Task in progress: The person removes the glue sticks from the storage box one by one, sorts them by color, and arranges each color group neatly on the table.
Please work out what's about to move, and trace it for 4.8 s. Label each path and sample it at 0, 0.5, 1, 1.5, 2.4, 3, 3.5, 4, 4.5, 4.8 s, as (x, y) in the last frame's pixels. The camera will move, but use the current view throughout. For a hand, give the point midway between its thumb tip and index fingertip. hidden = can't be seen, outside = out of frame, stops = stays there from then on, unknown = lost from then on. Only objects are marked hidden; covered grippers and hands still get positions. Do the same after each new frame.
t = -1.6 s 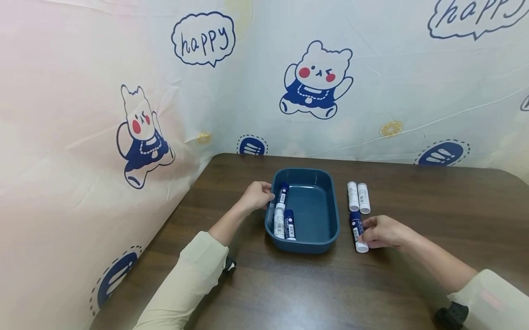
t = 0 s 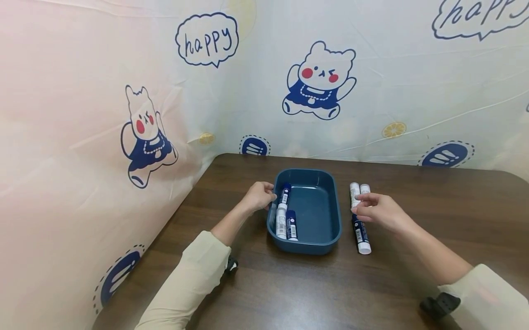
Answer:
right hand: (346, 204) (324, 197) (303, 199) (289, 214) (286, 222) (285, 224) (284, 225) (285, 224) (284, 221) (283, 216)

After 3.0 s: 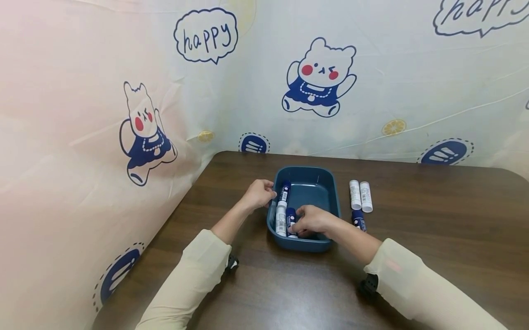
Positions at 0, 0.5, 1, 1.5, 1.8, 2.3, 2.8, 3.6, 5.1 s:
blue glue stick: (291, 223) (291, 223) (291, 222) (291, 220) (288, 218) (289, 209) (291, 206) (322, 200) (377, 224)
right hand: (285, 222) (284, 223) (285, 222) (284, 219) (283, 214) (283, 205) (287, 202) (318, 196) (373, 220)

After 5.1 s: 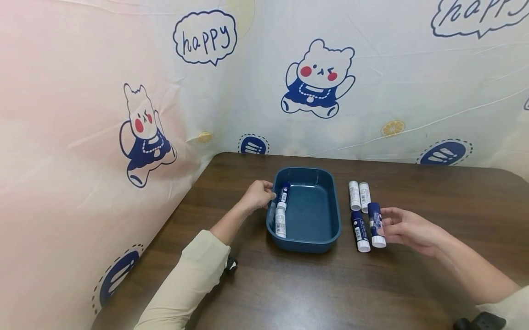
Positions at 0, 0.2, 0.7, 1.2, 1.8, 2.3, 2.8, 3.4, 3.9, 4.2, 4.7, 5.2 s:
blue glue stick: (376, 225) (377, 227) (375, 231) (373, 233) (370, 232) (371, 233) (362, 230) stops
right hand: (372, 221) (373, 224) (374, 230) (370, 232) (368, 232) (370, 230) (369, 218) (346, 203) (320, 198) (305, 201) (290, 208) (279, 212)

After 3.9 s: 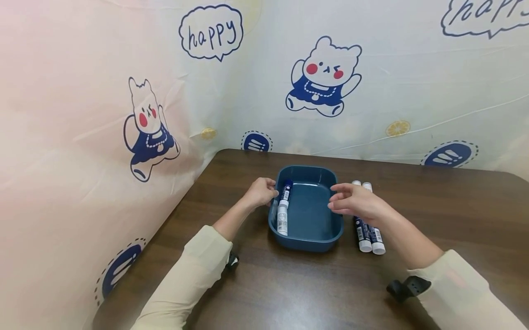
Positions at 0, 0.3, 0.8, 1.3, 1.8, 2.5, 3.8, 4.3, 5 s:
white glue stick: (283, 218) (283, 218) (283, 218) (283, 218) (283, 218) (281, 216) (281, 212) (281, 208) (290, 199)
right hand: (324, 197) (309, 200) (293, 207) (282, 210) (277, 218) (274, 223) (276, 211) (275, 206) (287, 197)

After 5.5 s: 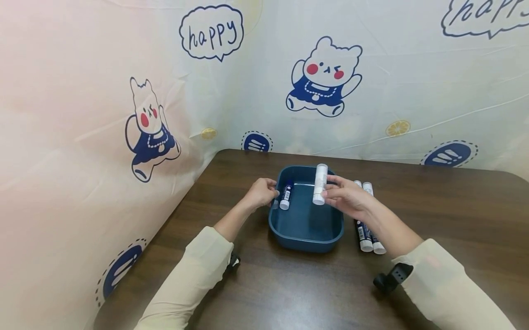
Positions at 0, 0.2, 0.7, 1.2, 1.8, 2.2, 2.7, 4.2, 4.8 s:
white glue stick: (320, 184) (331, 183) (359, 180) (376, 182) (382, 188) (382, 194) (379, 197) stops
right hand: (316, 184) (327, 184) (354, 180) (373, 182) (378, 189) (377, 195) (376, 198) (370, 184) (334, 180)

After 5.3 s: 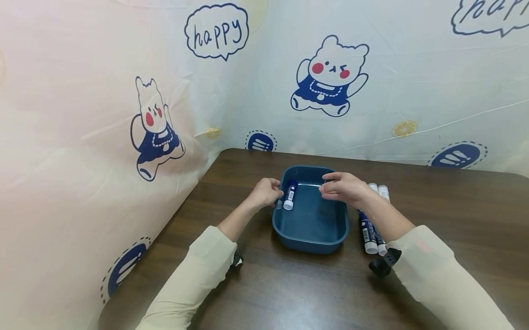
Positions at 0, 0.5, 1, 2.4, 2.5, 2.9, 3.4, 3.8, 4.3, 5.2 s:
blue glue stick: (290, 195) (290, 195) (290, 195) (289, 197) (288, 197) (288, 197) (289, 194) (290, 188) (293, 184) (321, 192)
right hand: (315, 182) (301, 185) (291, 189) (283, 196) (281, 198) (282, 199) (283, 196) (285, 189) (288, 185) (317, 194)

